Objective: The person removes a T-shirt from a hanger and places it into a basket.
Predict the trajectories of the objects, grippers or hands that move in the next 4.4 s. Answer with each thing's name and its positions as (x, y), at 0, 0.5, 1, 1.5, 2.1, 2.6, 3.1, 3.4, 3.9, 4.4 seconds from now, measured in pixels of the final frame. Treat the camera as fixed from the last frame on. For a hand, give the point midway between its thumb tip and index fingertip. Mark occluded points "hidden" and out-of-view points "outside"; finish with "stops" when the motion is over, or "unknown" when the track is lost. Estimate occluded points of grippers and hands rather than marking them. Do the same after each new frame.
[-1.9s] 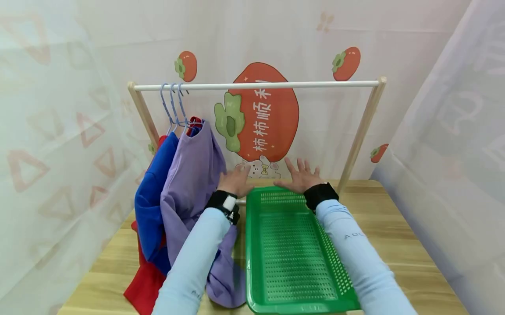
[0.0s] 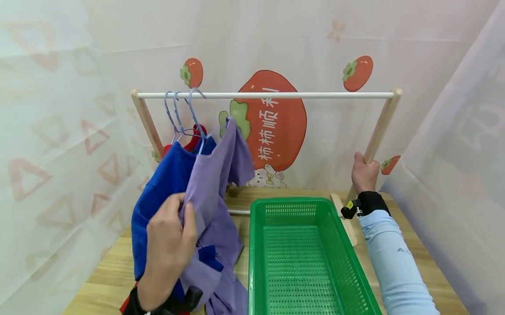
purple T-shirt: (213, 188) (213, 218) (211, 226) (218, 223) (230, 220) (234, 222) (230, 226) (230, 235) (225, 247) (224, 253)
light blue wire hanger: (199, 129) (229, 183) (253, 178) (270, 164) (305, 200) (329, 110) (315, 130) stops
left hand: (185, 203) (216, 240) (236, 253) (226, 283) (217, 225) (223, 229) (218, 230) (214, 225) (217, 234) (211, 222)

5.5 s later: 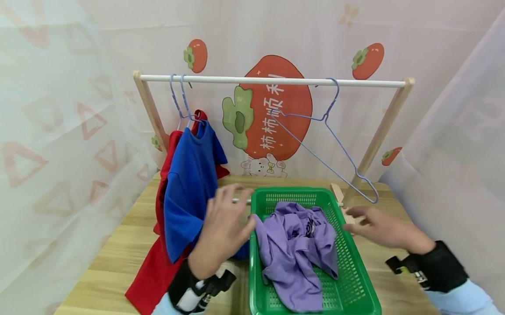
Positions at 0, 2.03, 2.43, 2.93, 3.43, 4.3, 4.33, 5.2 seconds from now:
blue T-shirt: (189, 182) (228, 219) (238, 214) (213, 225) (228, 220) (245, 214) (244, 215) (240, 213)
light blue wire hanger: (189, 116) (225, 182) (246, 176) (252, 171) (251, 157) (273, 179) (277, 182) (290, 119)
left hand: (248, 203) (205, 225) (224, 221) (241, 222) (243, 247) (227, 198) (227, 197) (233, 214)
right hand: (340, 215) (355, 197) (309, 216) (243, 185) (244, 163) (267, 189) (271, 191) (284, 128)

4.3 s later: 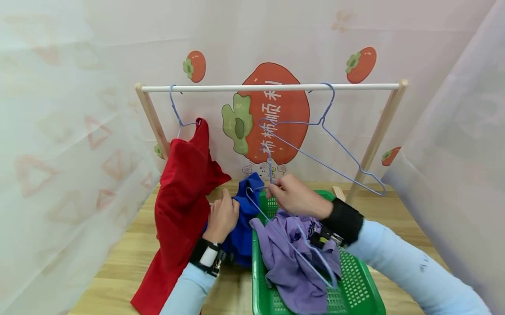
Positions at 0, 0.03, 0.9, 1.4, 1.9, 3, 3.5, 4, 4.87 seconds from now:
blue T-shirt: (246, 217) (245, 219) (241, 218) (235, 224) (224, 231) (280, 245) (305, 249) stops
red T-shirt: (181, 206) (181, 206) (181, 206) (181, 206) (181, 206) (181, 206) (181, 206) (190, 206) (194, 192)
light blue wire hanger: (271, 182) (275, 185) (286, 124) stops
light blue wire hanger: (181, 124) (181, 124) (181, 124) (181, 124) (181, 124) (181, 124) (181, 124) (181, 124) (178, 111)
left hand: (228, 202) (228, 201) (235, 217) (233, 225) (224, 223) (285, 214) (200, 171) (164, 172) (162, 162)
right hand: (266, 192) (269, 194) (280, 133) (233, 213) unknown

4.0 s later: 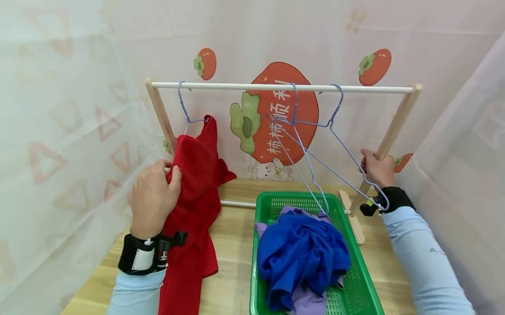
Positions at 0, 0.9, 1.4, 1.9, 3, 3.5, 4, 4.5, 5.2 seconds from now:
red T-shirt: (194, 201) (197, 188) (213, 214) (207, 222) hidden (187, 234) (195, 237) (200, 229) (219, 231)
light blue wire hanger: (189, 121) (187, 108) (213, 168) (232, 192) (239, 181) (231, 178) (231, 160) (242, 164) (267, 122)
left hand: (170, 167) (169, 157) (191, 215) (211, 235) unknown

